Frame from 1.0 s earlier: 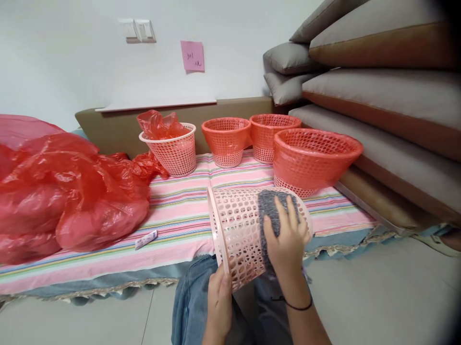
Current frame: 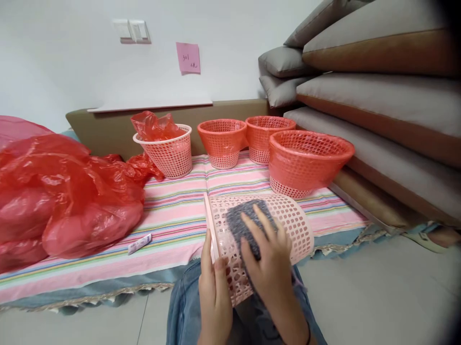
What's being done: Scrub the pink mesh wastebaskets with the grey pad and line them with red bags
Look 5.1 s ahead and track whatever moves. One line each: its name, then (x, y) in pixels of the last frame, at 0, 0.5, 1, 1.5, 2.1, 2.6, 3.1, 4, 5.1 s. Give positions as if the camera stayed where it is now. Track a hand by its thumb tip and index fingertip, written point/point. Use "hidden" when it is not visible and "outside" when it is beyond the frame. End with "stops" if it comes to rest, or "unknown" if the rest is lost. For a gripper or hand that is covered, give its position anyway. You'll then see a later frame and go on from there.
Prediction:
pink mesh wastebasket: (258, 240) (253, 238) (255, 231) (250, 233) (254, 233) (254, 238) (259, 241) (259, 246) (262, 247)
grey scrubbing pad: (251, 231) (281, 231) (253, 229) (292, 230) (292, 222) (297, 231) (259, 232) (278, 236) (251, 240)
left hand: (216, 254)/(204, 235) (227, 283)/(219, 253) (215, 275)/(213, 251) (213, 272)/(217, 251) (219, 285)/(221, 259) (211, 251)/(203, 226) (212, 237)/(207, 215) (215, 259)/(209, 238) (214, 268)/(208, 248)
right hand: (248, 235)/(243, 214) (275, 227)/(276, 207) (246, 230)/(248, 210) (282, 219)/(289, 204) (284, 208)/(289, 196) (291, 219)/(296, 205) (248, 232)/(250, 212) (265, 233)/(269, 215) (242, 247)/(240, 223)

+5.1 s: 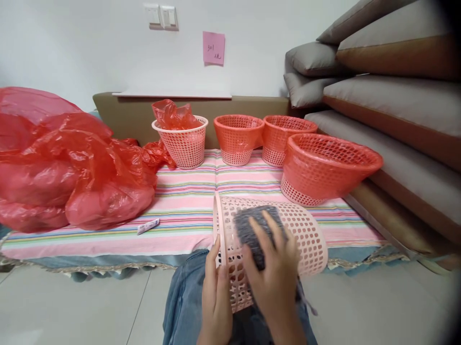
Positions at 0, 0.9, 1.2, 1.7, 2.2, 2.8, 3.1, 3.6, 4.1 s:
grey scrubbing pad: (260, 239) (255, 239) (264, 232) (278, 228) stops
left hand: (220, 260)/(215, 239) (222, 254)/(221, 235) (221, 248)/(220, 229) (192, 226)/(192, 215) (170, 234)/(158, 225) (165, 239)/(156, 227) (165, 239)/(155, 227) (165, 239)/(156, 227) (174, 236)/(160, 224)
right hand: (250, 244)/(251, 220) (243, 243)/(245, 221) (256, 227)/(257, 208) (269, 216)/(273, 202) (268, 215)/(272, 202) (269, 218)/(273, 203) stops

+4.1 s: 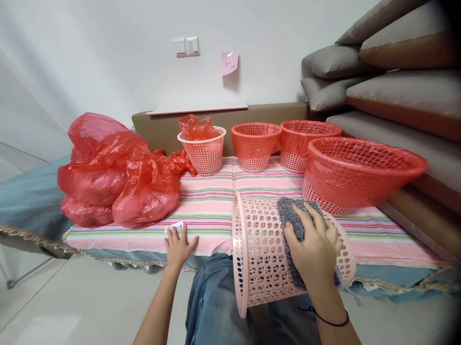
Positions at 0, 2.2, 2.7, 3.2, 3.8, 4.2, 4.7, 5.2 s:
pink mesh wastebasket: (290, 251) (288, 229) (286, 232) (289, 244) (286, 228) (287, 237) (287, 231) (287, 235)
grey scrubbing pad: (301, 235) (266, 240) (263, 243) (342, 256) (264, 234) (333, 247) (261, 234) (263, 237)
left hand: (196, 236)/(184, 225) (248, 265)/(256, 282) (238, 257)/(246, 276) (243, 273)/(252, 270) (244, 235)/(251, 229) (244, 240)/(251, 234) (238, 242)/(248, 234) (239, 245)/(249, 237)
right hand: (292, 222)/(294, 207) (256, 253)/(257, 231) (251, 249)/(254, 230) (340, 242)/(348, 227) (257, 244)/(257, 222) (325, 235)/(332, 221) (251, 243)/(251, 222) (252, 244)/(254, 225)

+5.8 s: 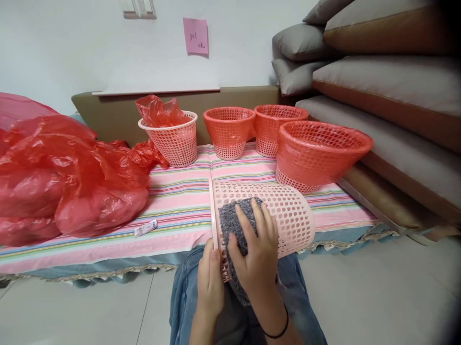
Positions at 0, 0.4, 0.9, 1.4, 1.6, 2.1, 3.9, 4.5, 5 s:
pink mesh wastebasket: (261, 225) (261, 230) (262, 226) (262, 230) (263, 229) (260, 228) (266, 230) (260, 236) (259, 238)
grey scrubbing pad: (243, 236) (300, 225) (235, 224) (280, 222) (280, 222) (279, 221) (257, 229) (285, 230) (286, 228)
left hand: (215, 244)/(225, 233) (216, 252)/(226, 239) (212, 248)/(221, 233) (220, 238)/(222, 225) (218, 220)/(205, 204) (213, 218)/(206, 204) (213, 231)/(209, 213) (215, 242)/(212, 224) (218, 238)/(229, 229)
right hand: (237, 231)/(237, 207) (297, 208)/(301, 194) (224, 228)/(220, 204) (274, 206)/(276, 190) (273, 207)/(276, 190) (271, 211)/(275, 194) (244, 225)/(247, 203) (274, 218)/(279, 201) (281, 212)/(283, 197)

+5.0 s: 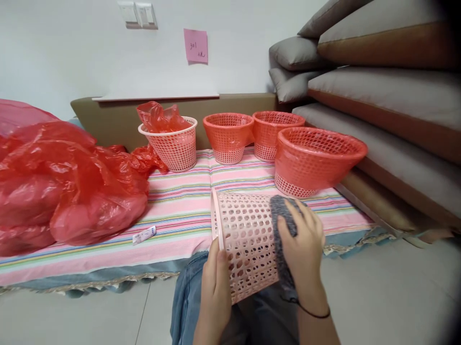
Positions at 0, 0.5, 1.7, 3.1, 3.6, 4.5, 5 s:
pink mesh wastebasket: (262, 243) (266, 242) (272, 250) (267, 240) (263, 234) (264, 236) (261, 243)
grey scrubbing pad: (288, 233) (236, 235) (311, 240) (305, 232) (247, 221) (239, 234) (288, 232)
left hand: (222, 244)/(231, 234) (212, 253)/(224, 233) (229, 233)/(222, 218) (229, 232)/(214, 211) (221, 233)/(210, 215) (216, 252)/(211, 228) (221, 249)/(215, 229)
right hand: (283, 217)/(285, 202) (231, 239)/(227, 215) (306, 219)/(306, 206) (295, 215)/(302, 199) (235, 226)/(230, 202) (232, 240)/(222, 216) (280, 212)/(279, 197)

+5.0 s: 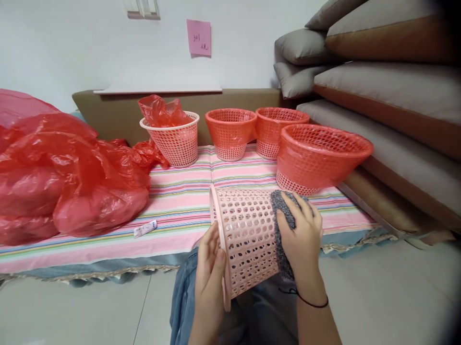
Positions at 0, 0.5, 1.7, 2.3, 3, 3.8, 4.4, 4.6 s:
left hand: (221, 245)/(215, 224) (219, 226)/(218, 213) (228, 234)/(232, 223) (226, 233)/(229, 221) (229, 235)/(231, 234) (227, 238)/(229, 233) (229, 233)/(234, 223) (225, 231)/(232, 225)
right hand: (280, 210)/(280, 194) (285, 214)/(284, 198) stops

